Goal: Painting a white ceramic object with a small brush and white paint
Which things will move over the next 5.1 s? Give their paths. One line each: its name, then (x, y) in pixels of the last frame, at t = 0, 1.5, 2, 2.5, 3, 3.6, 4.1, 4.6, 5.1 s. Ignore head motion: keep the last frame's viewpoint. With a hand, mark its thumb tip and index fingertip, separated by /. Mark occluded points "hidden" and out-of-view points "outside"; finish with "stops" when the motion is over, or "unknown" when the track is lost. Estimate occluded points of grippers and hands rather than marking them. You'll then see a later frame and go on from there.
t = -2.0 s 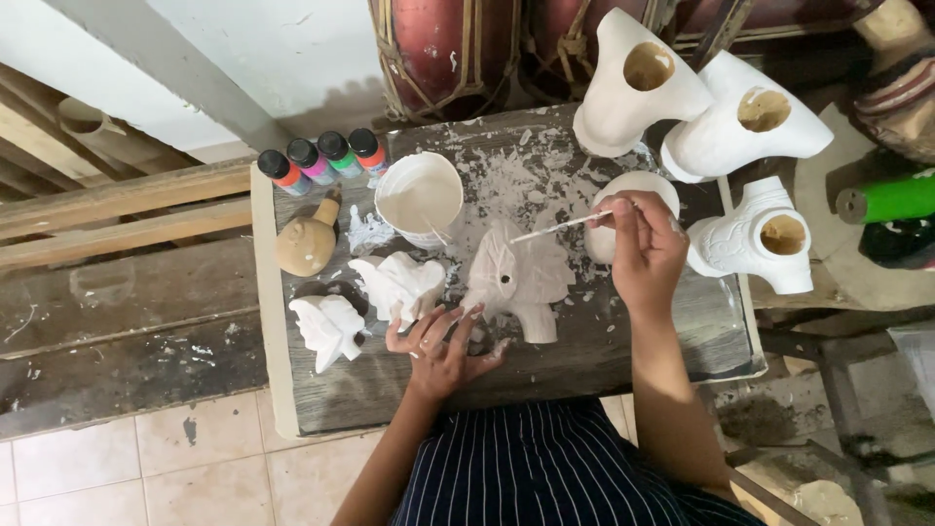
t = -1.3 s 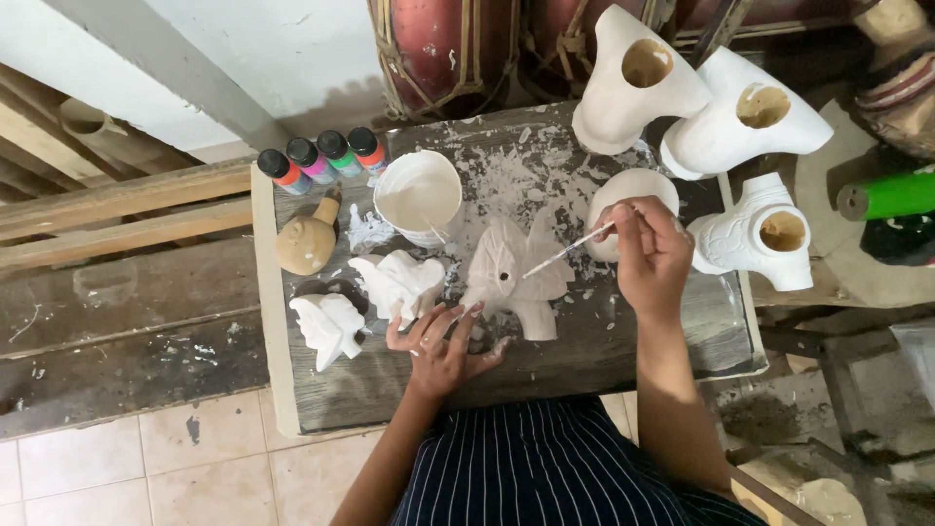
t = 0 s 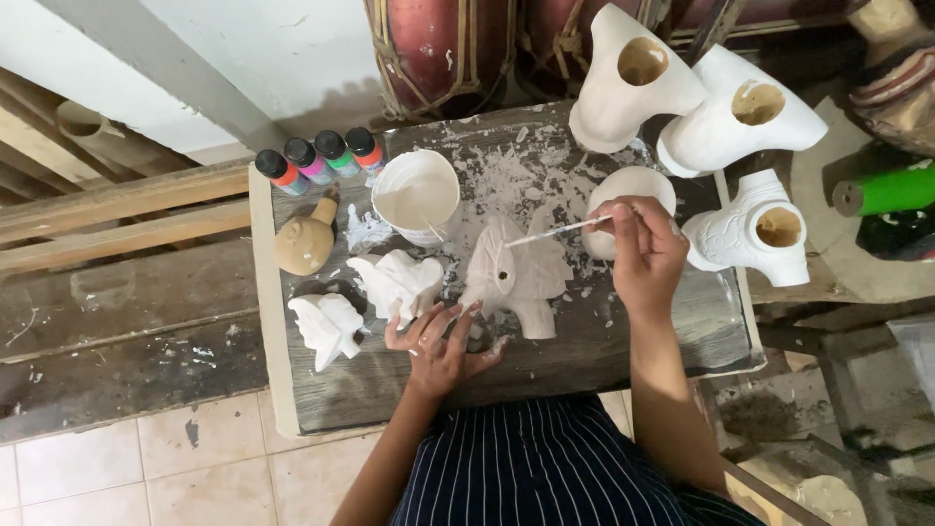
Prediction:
small thin paintbrush: (562, 229) (572, 239) (577, 227) (573, 224) (566, 212) (551, 207) (572, 219) (445, 175) (432, 194)
left hand: (514, 347)/(477, 306) (515, 349)/(477, 306) (511, 354)/(476, 303) (504, 340)/(477, 299) (501, 336)/(478, 297) (501, 332)/(478, 296) stops
right hand: (622, 205)/(602, 219) (632, 203)/(612, 217) (637, 199)/(617, 214) (629, 193)/(610, 209) (615, 181)/(601, 193) (597, 185)/(580, 192) (629, 189)/(611, 202) (453, 155)/(450, 166) (438, 185)/(430, 180)

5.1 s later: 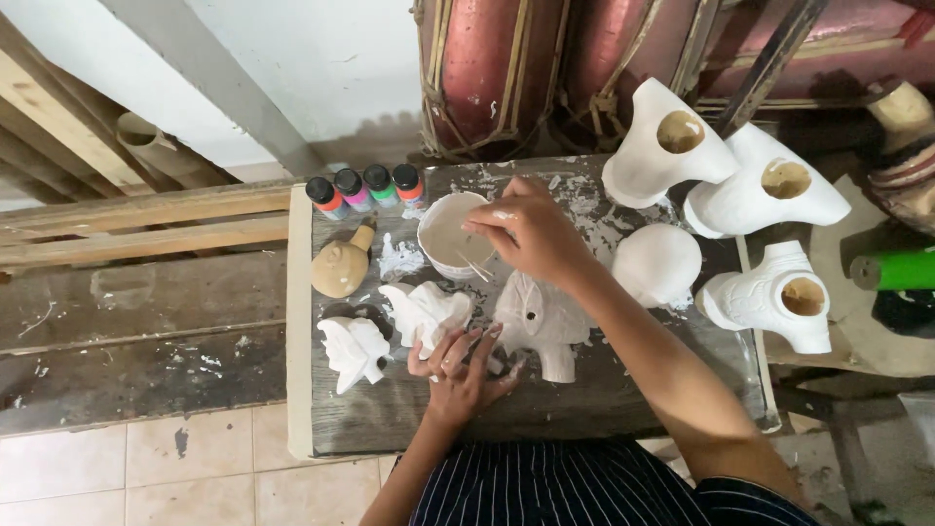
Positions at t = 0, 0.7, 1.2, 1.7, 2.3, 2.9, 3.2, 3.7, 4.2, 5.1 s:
small thin paintbrush: (470, 234) (586, 286) (572, 303) (568, 299) (561, 286) (572, 292) (577, 270) (575, 277) (570, 297) (563, 297)
right hand: (477, 225)/(470, 220) (659, 264)/(636, 275) (626, 283)/(606, 291) (620, 279)/(602, 287) (612, 270)/(595, 276) (631, 265)/(613, 277) (635, 251)/(615, 261) (630, 254)/(610, 263) (617, 267)/(601, 277) (607, 265)/(592, 276)

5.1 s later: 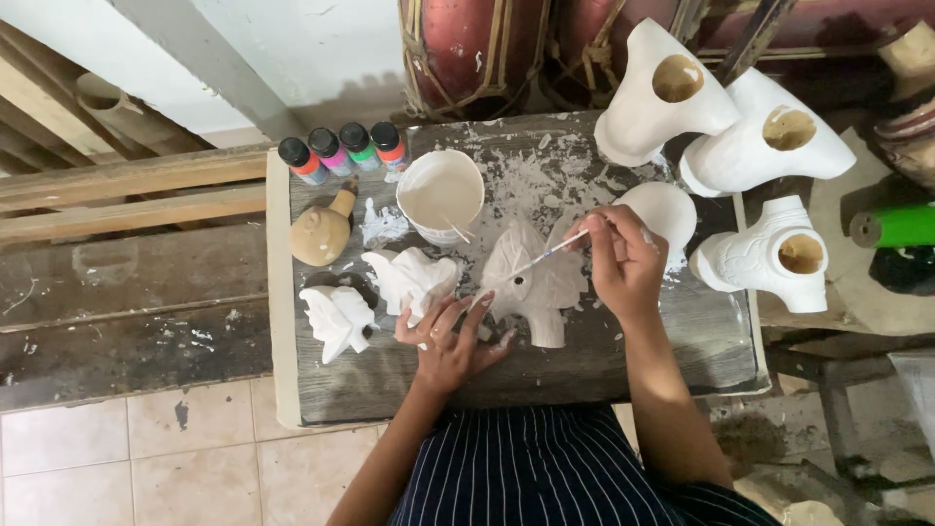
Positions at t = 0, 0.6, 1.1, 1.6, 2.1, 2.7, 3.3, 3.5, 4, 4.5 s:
small thin paintbrush: (548, 253) (546, 246) (553, 258) (551, 279) (553, 271) (548, 267) (549, 259) (556, 276) (555, 282) (557, 291)
right hand: (592, 218)/(577, 230) (595, 209)/(578, 223) (600, 220)/(585, 238) (584, 236)/(574, 253) (598, 232)/(584, 249) (594, 230)/(578, 245) (597, 229)/(583, 245) (593, 236)/(580, 250) (601, 246)/(587, 262) (597, 265)/(584, 273)

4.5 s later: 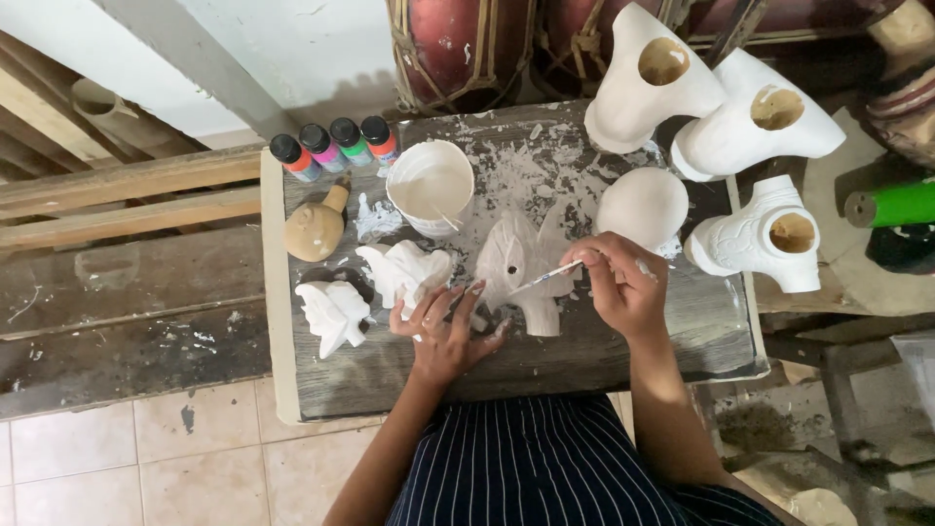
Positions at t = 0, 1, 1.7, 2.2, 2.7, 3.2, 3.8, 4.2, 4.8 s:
small thin paintbrush: (546, 276) (547, 252) (535, 271) (527, 273) (527, 268) (534, 253) (535, 257) (544, 238) (541, 234)
right hand: (585, 249)/(573, 257) (583, 226)/(569, 239) (574, 229)/(564, 248) (556, 236)/(551, 252) (550, 240)/(546, 257) (581, 224)/(567, 236) (588, 218)/(572, 232) (596, 208)/(578, 219) (591, 204)/(574, 215)

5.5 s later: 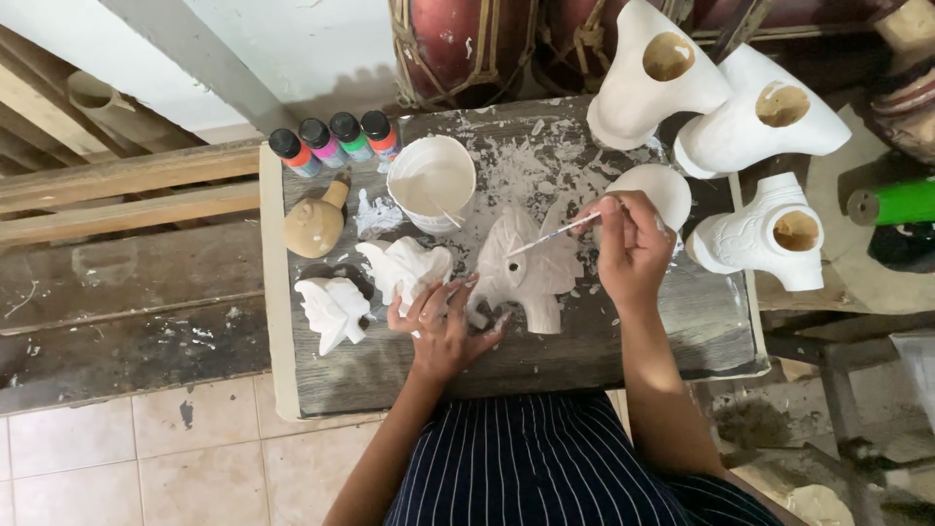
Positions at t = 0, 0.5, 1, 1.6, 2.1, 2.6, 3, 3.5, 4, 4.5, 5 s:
small thin paintbrush: (555, 234) (552, 237) (547, 242) (542, 243) (548, 253) (553, 268) (545, 253) (543, 239) (519, 222) (511, 233) (531, 257)
right hand: (608, 201)/(592, 216) (607, 205)/(589, 215) (598, 204)/(582, 219) (592, 212)/(575, 222) (598, 219)/(583, 233) (603, 237)/(587, 248) (592, 217)/(576, 231) (576, 198)/(561, 217) (528, 165)/(526, 187) (504, 180)/(505, 198) (549, 211)/(541, 227)

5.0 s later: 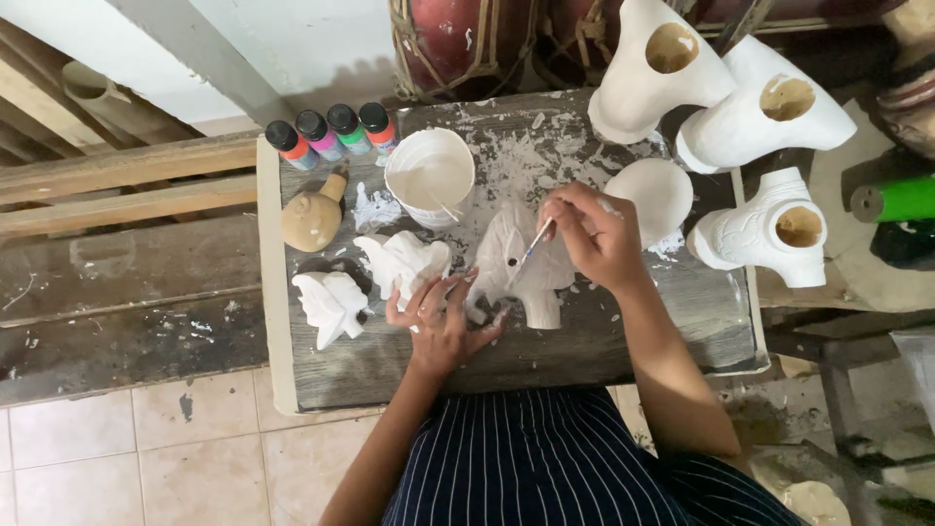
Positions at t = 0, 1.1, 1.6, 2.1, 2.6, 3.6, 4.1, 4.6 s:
small thin paintbrush: (532, 250) (549, 255) (544, 261) (540, 265) (526, 254) (534, 270) (528, 273) (510, 297)
right hand: (550, 204)/(542, 220) (597, 224)/(582, 239) (595, 230)/(577, 245) (584, 232)/(572, 247) (577, 232)/(563, 245) (564, 247)/(555, 261) (555, 252)/(546, 262) (539, 265)/(529, 280)

